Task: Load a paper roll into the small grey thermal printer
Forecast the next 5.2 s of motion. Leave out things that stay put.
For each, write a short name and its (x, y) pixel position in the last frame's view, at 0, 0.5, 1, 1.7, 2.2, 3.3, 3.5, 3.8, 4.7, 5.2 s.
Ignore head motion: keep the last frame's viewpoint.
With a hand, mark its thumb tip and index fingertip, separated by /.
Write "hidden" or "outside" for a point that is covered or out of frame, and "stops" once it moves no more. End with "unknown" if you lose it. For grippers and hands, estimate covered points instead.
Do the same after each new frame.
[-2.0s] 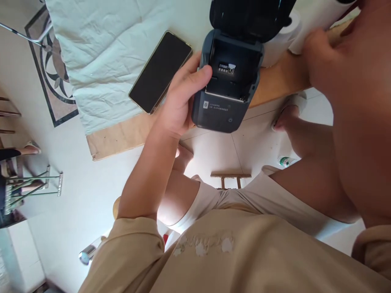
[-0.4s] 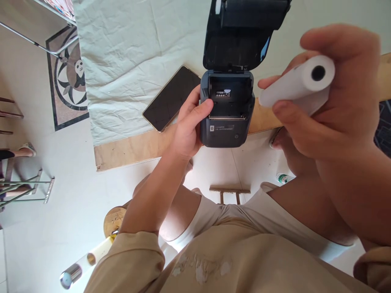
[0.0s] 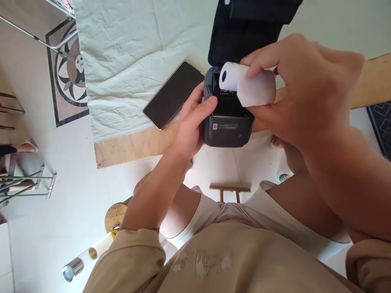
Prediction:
small grey thermal printer: (227, 107) (226, 101) (229, 104) (234, 106) (233, 106) (235, 105) (235, 102) (236, 98) stops
white paper roll with narrow core: (246, 82) (228, 105) (232, 107) (233, 128) (233, 129) (231, 126) (234, 126) (239, 126) hidden hidden
left hand: (214, 90)/(223, 84) (221, 101)/(219, 80) (223, 116)/(214, 73) (228, 102)/(222, 71) (221, 103)/(225, 79) (197, 114)/(196, 100) (181, 111)/(176, 111) (217, 136)/(214, 129) (233, 122)/(231, 126) (236, 135)/(236, 126)
right hand: (245, 89)/(240, 82) (225, 122)/(230, 129) unknown

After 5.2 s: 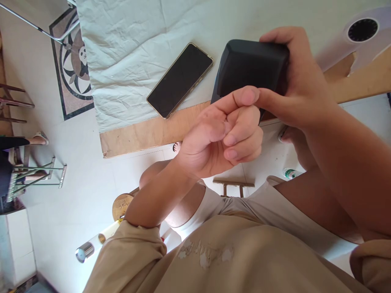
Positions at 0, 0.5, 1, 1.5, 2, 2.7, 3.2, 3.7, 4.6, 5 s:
small grey thermal printer: (250, 77) (250, 78) (250, 77) (249, 78) (250, 77) (246, 88) (250, 89) (249, 82) (249, 79) (244, 86)
white paper roll with narrow core: hidden hidden hidden hidden hidden (239, 110) (244, 117) (247, 107) (246, 77) (310, 12)
left hand: (252, 113)/(251, 106) (253, 128)/(250, 108) (269, 132)/(253, 107) (275, 138)/(255, 115) (268, 128)/(257, 107) (154, 30)/(172, 54) (208, 44)/(219, 50) (219, 43)/(237, 54) (234, 46)/(250, 37) (226, 56)/(240, 59)
right hand: (241, 102)/(253, 50) (241, 102)/(255, 50) (240, 101)/(253, 51) (240, 102)/(253, 50) (241, 103)/(254, 50) (240, 103)/(254, 50) (252, 108)/(259, 43) (249, 96)/(261, 35) (257, 75)/(250, 68) (316, 32)/outside

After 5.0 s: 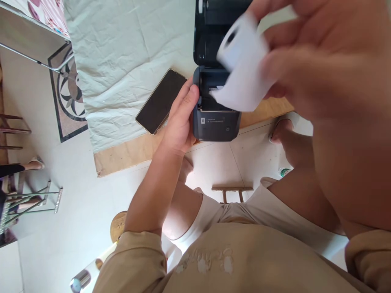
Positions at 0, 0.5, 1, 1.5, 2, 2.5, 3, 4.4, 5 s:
small grey thermal printer: (216, 103) (212, 100) (213, 99) (214, 98) (214, 100) (211, 103) (216, 102) (213, 98) (213, 96)
white paper roll with narrow core: (243, 54) (254, 80) (250, 87) stops
white paper roll with wide black core: (292, 64) (292, 64) (292, 64) (302, 54) (262, 71) (210, 92) (217, 105) (216, 120) (213, 99)
left hand: (195, 82)/(207, 83) (191, 79)/(203, 79) (194, 80)/(203, 76) (193, 75)/(207, 77) (193, 78)/(205, 75) (189, 80)/(203, 80) (217, 107)/(202, 74) (183, 81)/(206, 83) (191, 79)/(204, 87)
right hand: (252, 66)/(237, 30) (240, 98)/(247, 73) (286, 82)/(300, 48) (287, 78)/(321, 18) unknown

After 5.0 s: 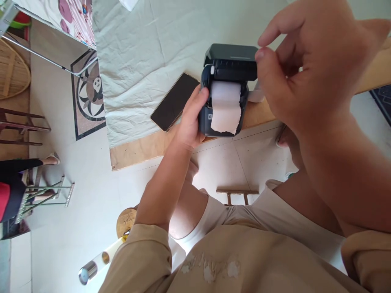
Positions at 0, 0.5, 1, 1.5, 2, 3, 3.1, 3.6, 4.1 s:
white paper roll with narrow core: (256, 91) (256, 91) (256, 91) (256, 91) (260, 84) (220, 92) (220, 97) (224, 101) (226, 122)
white paper roll with wide black core: (226, 97) (229, 98) (274, 77) (317, 56) stops
left hand: (206, 79)/(217, 86) (216, 81)/(223, 91) (207, 82)/(216, 88) (206, 82)/(216, 88) (204, 86)/(215, 89) (205, 86)/(213, 88) (208, 88)/(212, 89) (223, 107)/(210, 77) (218, 96)/(212, 83)
right hand: (264, 53)/(252, 50) (235, 97)/(233, 91) unknown

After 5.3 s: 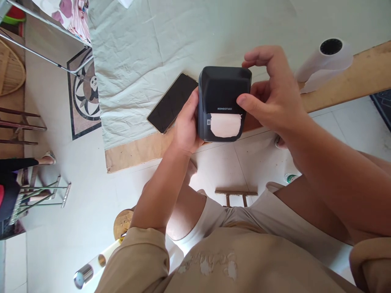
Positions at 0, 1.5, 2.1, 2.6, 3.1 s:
white paper roll with narrow core: (225, 125) (297, 56) (266, 87) (266, 87) hidden
white paper roll with wide black core: (321, 60) (321, 60) (321, 60) (345, 42) (261, 77)
left hand: (196, 86)/(216, 91) (199, 83)/(216, 94) (203, 85)/(216, 97) stops
right hand: (232, 104)/(238, 63) (270, 72)/(278, 57) (304, 67)/(332, 13) (328, 56)/(351, 10) (233, 96)/(249, 79)

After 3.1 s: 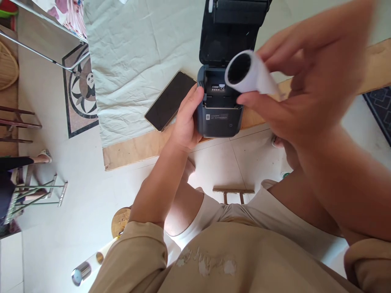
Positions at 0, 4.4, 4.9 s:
white paper roll with wide black core: (252, 77) hidden (205, 117)
right hand: (228, 95)/(243, 79) (241, 48)/(225, 51) (225, 102)/(218, 81)

